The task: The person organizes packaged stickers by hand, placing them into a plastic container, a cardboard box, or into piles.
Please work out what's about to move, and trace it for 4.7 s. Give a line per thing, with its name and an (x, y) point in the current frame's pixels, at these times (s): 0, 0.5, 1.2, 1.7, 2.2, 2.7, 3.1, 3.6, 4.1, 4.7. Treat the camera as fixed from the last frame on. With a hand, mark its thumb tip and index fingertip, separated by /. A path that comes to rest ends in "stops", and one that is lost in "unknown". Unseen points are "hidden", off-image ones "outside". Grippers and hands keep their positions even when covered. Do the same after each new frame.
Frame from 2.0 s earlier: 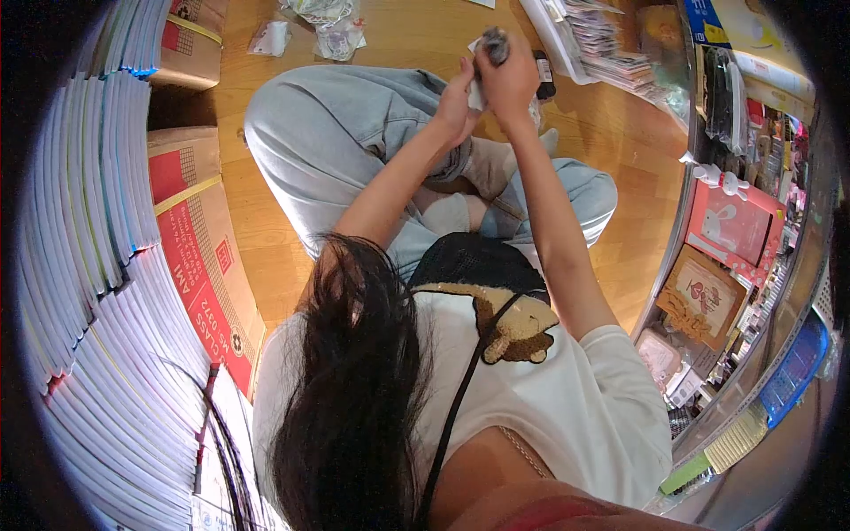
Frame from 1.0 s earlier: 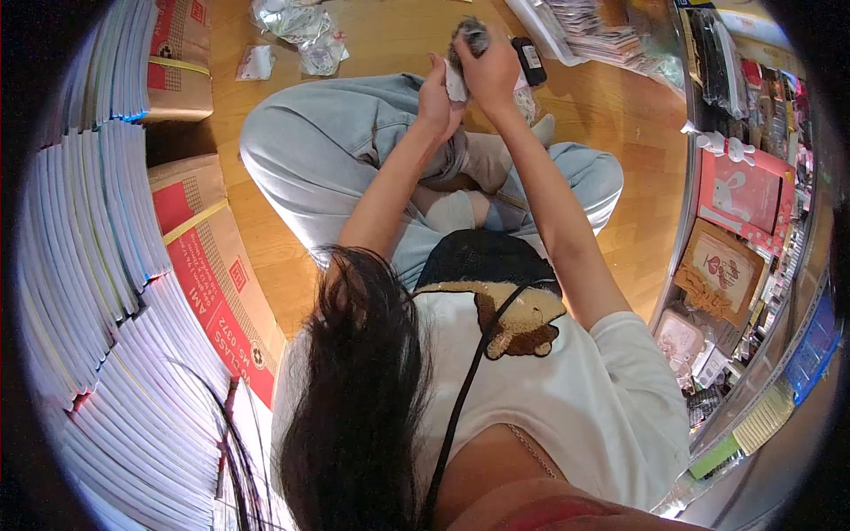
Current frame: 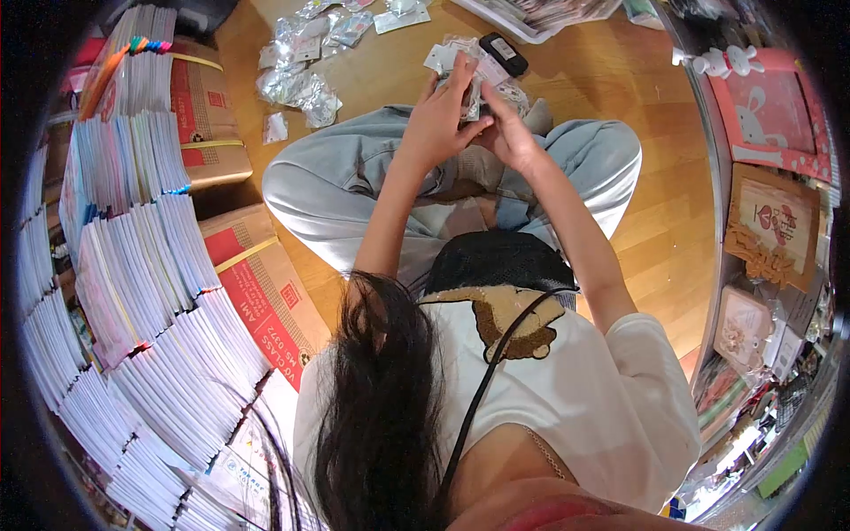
gray cleaning cloth: (465, 98) (479, 117) (448, 84) (490, 96) (525, 92) (529, 105) (524, 99) (534, 102) (419, 70) (315, 99)
clear packet of white-edged stickers: (473, 101) (489, 98) (497, 109) (492, 111) (503, 116) hidden hidden hidden (483, 113) (503, 104)
left hand: (492, 121)/(468, 57) (498, 112)/(479, 75) (403, 75)/(412, 58) (492, 78)/(496, 71) (526, 81)/(518, 77) (536, 102)/(532, 81) (541, 100)/(520, 77) (537, 102)/(531, 78) (423, 49)/(414, 47) (283, 89)/(296, 81)
right hand: (487, 84)/(466, 82) (523, 93)/(511, 82) (538, 105)/(525, 93) (516, 117)/(499, 101) (534, 109)/(520, 95) (533, 117)/(522, 104) (536, 116)/(522, 106) (534, 117)/(521, 105) (510, 103)/(509, 94) (460, 50)/(460, 25)

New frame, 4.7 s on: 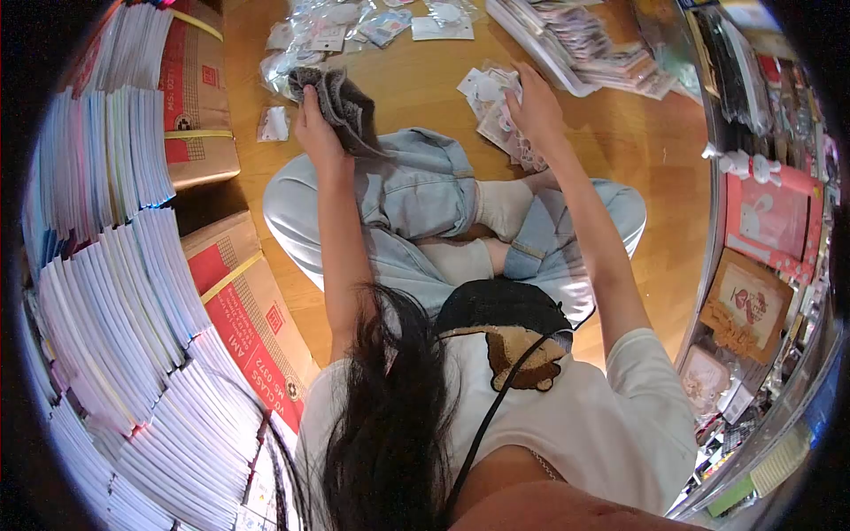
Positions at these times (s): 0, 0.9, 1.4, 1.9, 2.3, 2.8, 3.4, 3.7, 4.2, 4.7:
gray cleaning cloth: (343, 109) (337, 104) (524, 124) (556, 127) (546, 119) (558, 128) (543, 126) (538, 121) (542, 111) (525, 110)
blue sticker packet: (386, 27) (414, 29) (515, 90) (541, 122) (558, 147) (562, 170) (564, 164) (554, 159) (559, 159) (547, 160)
left hand: (307, 89)/(322, 81) (299, 90)/(317, 79) (511, 121)/(504, 80) (561, 133)/(561, 104) (550, 122)/(545, 95) (563, 138)/(546, 102) (558, 152)/(536, 113) (543, 111)/(526, 88) (549, 107)/(527, 79) (530, 100)/(513, 89)
right hand: (511, 90)/(519, 63) (435, 24)/(419, 26) (530, 118)/(513, 94) (576, 148)/(539, 123) (583, 154)/(540, 127) (592, 149)/(550, 128) (597, 154)/(545, 128) (589, 156)/(532, 134) (592, 157)/(537, 133) (585, 159)/(522, 134)

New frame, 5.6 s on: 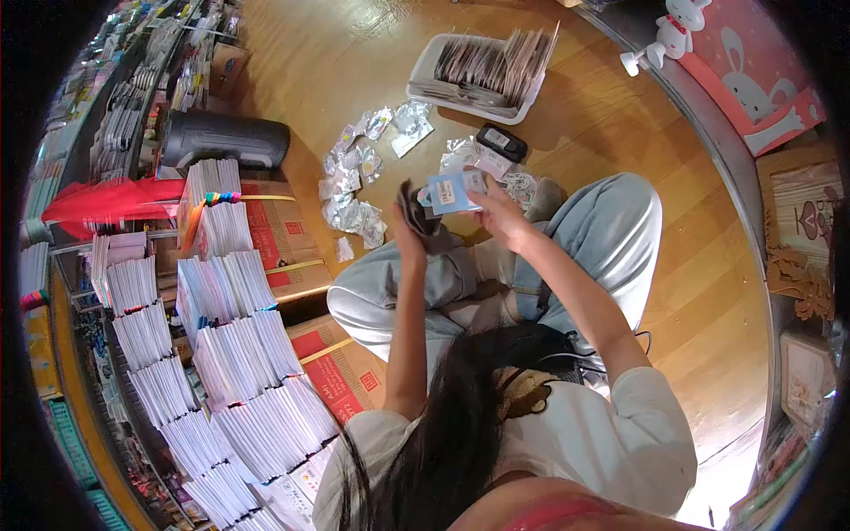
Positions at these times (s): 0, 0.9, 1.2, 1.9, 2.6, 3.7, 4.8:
gray cleaning cloth: (418, 216) (400, 200) (456, 179) (446, 170) (458, 182) (442, 195) (325, 236)
blue sticker packet: (454, 191) (462, 180) (476, 198) (474, 200) (490, 208) (498, 190) (526, 176)
left hand: (395, 202)/(420, 195) (377, 194)/(385, 187) (464, 173)/(442, 150) (455, 180)/(441, 164) (476, 196)/(463, 175) (486, 197)/(472, 171) (299, 252)/(311, 235)
right hand: (463, 193)/(463, 176) (475, 178)/(461, 166) (487, 187)/(453, 190) (492, 180)/(459, 180) (497, 175)/(472, 179) (492, 178)/(467, 182) (463, 166)/(459, 146)

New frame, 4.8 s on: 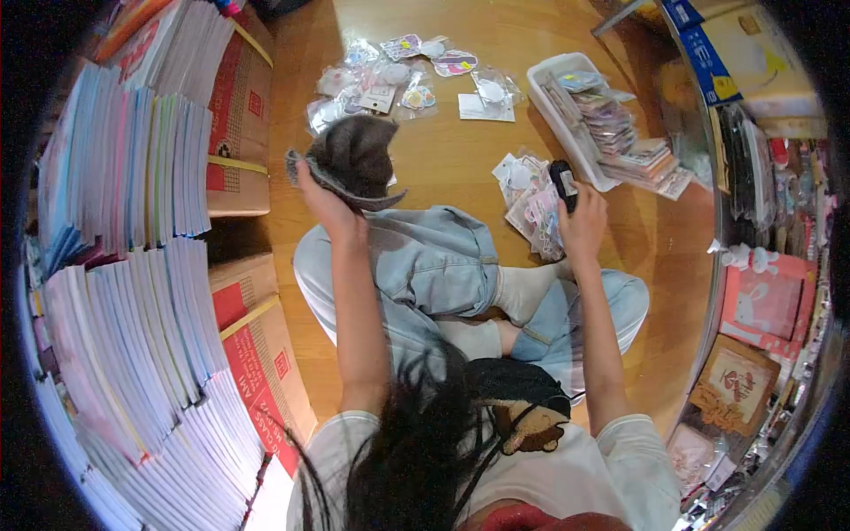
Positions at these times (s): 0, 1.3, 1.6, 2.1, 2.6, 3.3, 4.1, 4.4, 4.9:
gray cleaning cloth: (352, 159) (345, 158) (532, 208) (596, 237) (602, 234) (592, 208) (598, 242) (595, 219) (546, 214)
long pink sticker pack: hidden (497, 172) (558, 224) (574, 204) (591, 236) (578, 269) (577, 267) (577, 266) (579, 247)
left hand: (298, 159)/(324, 141) (304, 158)/(322, 141) (536, 222)/(525, 201) (602, 277)/(615, 242) (608, 269)/(603, 236) (602, 224)/(587, 197) (603, 271)/(595, 237) (605, 216)/(581, 213) (555, 216)/(535, 192)
right hand: (562, 201)/(575, 184) (525, 182)/(512, 174) (581, 242)/(568, 226) (614, 258)/(581, 231) (612, 265)/(585, 242) (604, 264)/(573, 240) stops

